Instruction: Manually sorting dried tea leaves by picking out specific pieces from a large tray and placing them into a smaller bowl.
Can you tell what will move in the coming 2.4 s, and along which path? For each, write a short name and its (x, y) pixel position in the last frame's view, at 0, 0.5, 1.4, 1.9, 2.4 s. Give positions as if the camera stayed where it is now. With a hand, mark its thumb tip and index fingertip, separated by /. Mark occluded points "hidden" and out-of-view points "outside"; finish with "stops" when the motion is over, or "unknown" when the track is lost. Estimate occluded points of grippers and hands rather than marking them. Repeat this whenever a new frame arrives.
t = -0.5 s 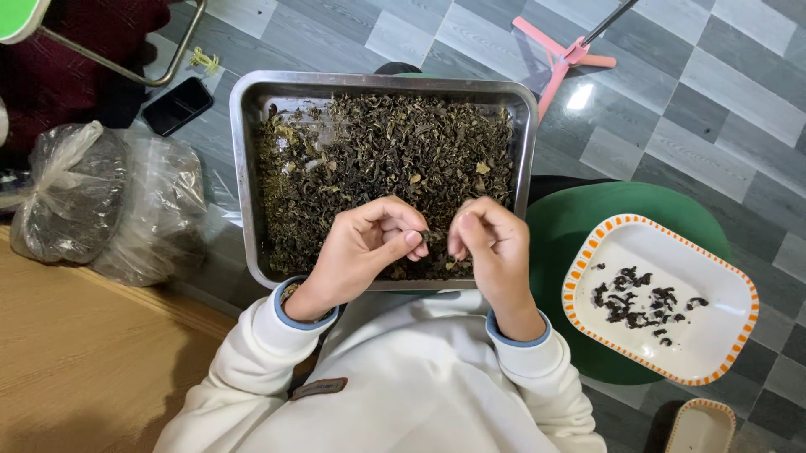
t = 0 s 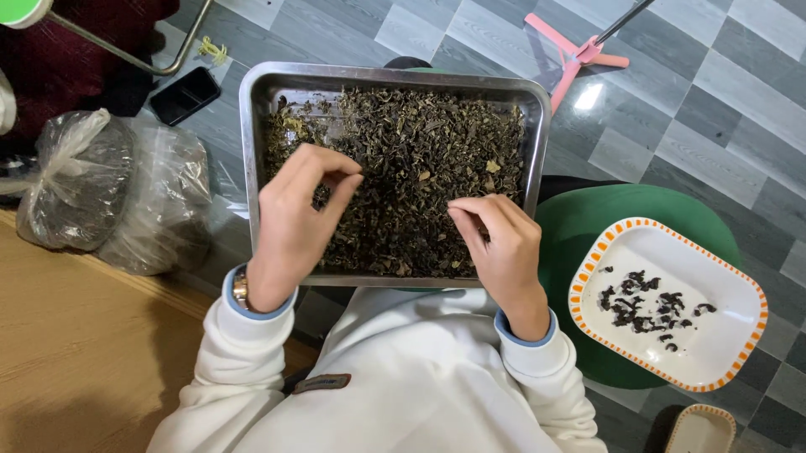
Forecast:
small dark dried tea leaf piece: hidden hidden (426, 179) (448, 191) (468, 203)
left hand: (360, 176)/(362, 170) (376, 180)/(367, 169) (420, 191)/(425, 172) (427, 198)/(437, 185) (393, 190)/(384, 156)
right hand: (454, 205)/(451, 208) (414, 187)/(420, 173) (432, 184)/(427, 174) (456, 190)/(455, 184) (467, 201)/(468, 198)

